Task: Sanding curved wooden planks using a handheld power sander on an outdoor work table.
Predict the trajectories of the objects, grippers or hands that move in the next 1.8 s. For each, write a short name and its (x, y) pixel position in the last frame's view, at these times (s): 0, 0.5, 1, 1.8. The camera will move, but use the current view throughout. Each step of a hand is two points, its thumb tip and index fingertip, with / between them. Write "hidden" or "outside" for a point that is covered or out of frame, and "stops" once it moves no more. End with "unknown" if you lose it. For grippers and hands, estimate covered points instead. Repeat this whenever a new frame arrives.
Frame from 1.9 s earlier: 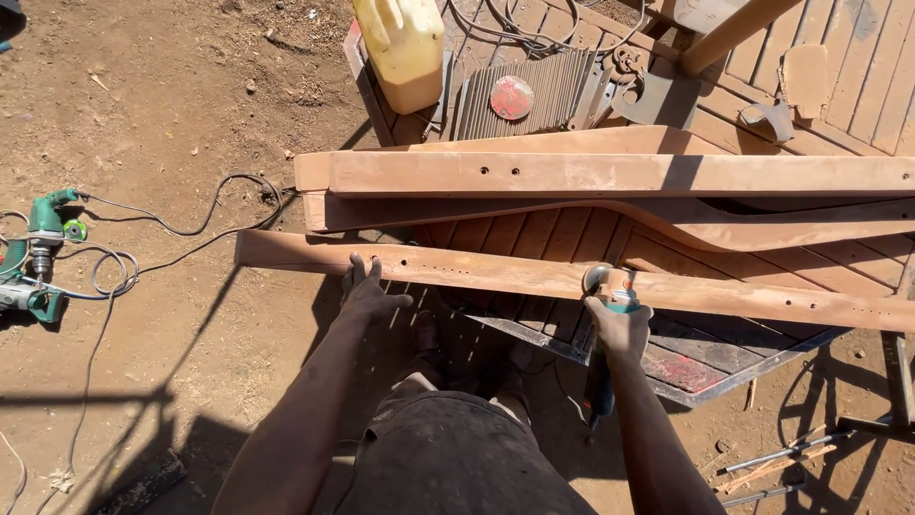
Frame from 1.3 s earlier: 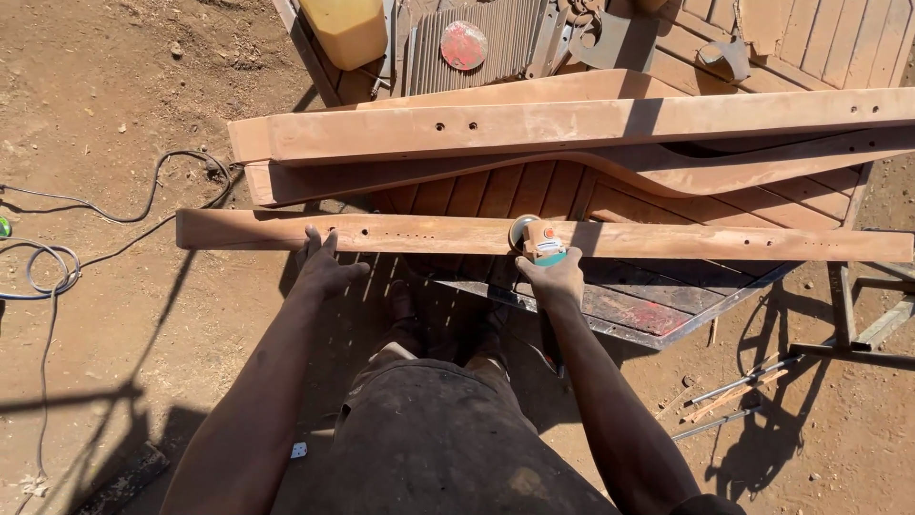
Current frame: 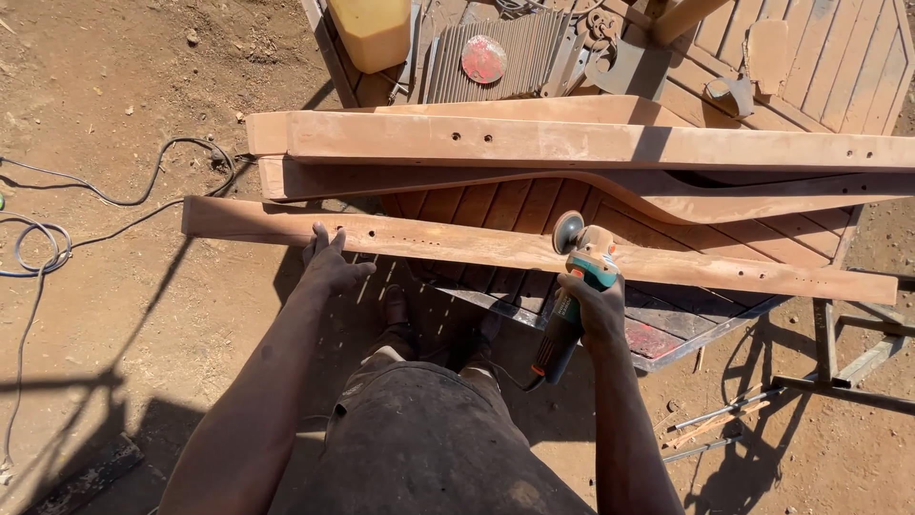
teal handheld power sander: (578, 293) (594, 313) (605, 334) (581, 336)
right hand: (557, 273)/(592, 269) (587, 298)/(595, 288) (644, 325)/(608, 292) (601, 326)/(581, 291)

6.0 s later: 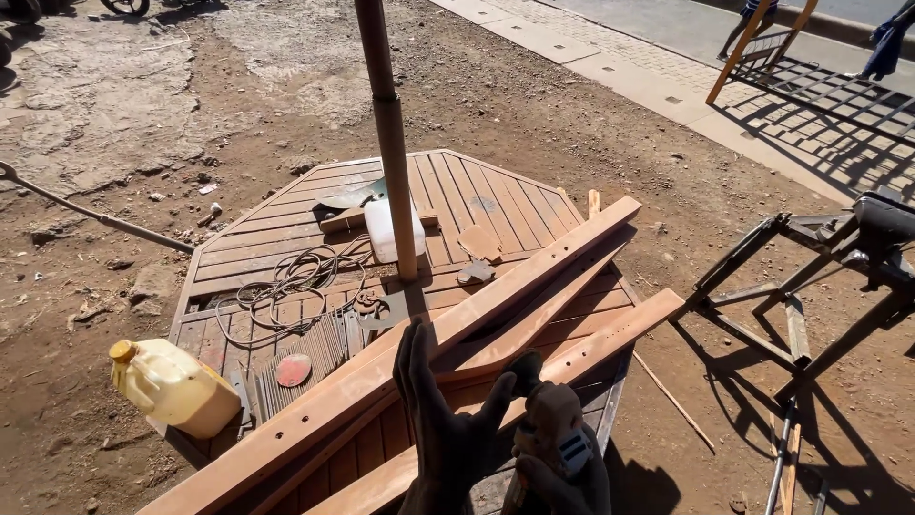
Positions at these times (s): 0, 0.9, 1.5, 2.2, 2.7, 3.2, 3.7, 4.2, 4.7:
teal handheld power sander: (555, 436) (599, 456) (635, 459) (634, 446) (640, 444) (633, 445) (606, 453) (602, 453) (596, 452)
left hand: (506, 402)/(423, 352) (595, 436)/(562, 336) (677, 481)/(665, 381) (624, 439)/(590, 368) (638, 486)/(590, 382) (649, 504)/(572, 387) (620, 462)/(595, 389) (564, 439)/(575, 398) (549, 414)/(561, 395)
right hand: (524, 460)/(546, 416) (649, 506)/(597, 471) outside/(622, 508) (685, 461)/(595, 415) (691, 456)/(602, 382) (689, 462)/(606, 418) (649, 487)/(576, 433) (629, 490)/(596, 477) (606, 493)/(569, 439)

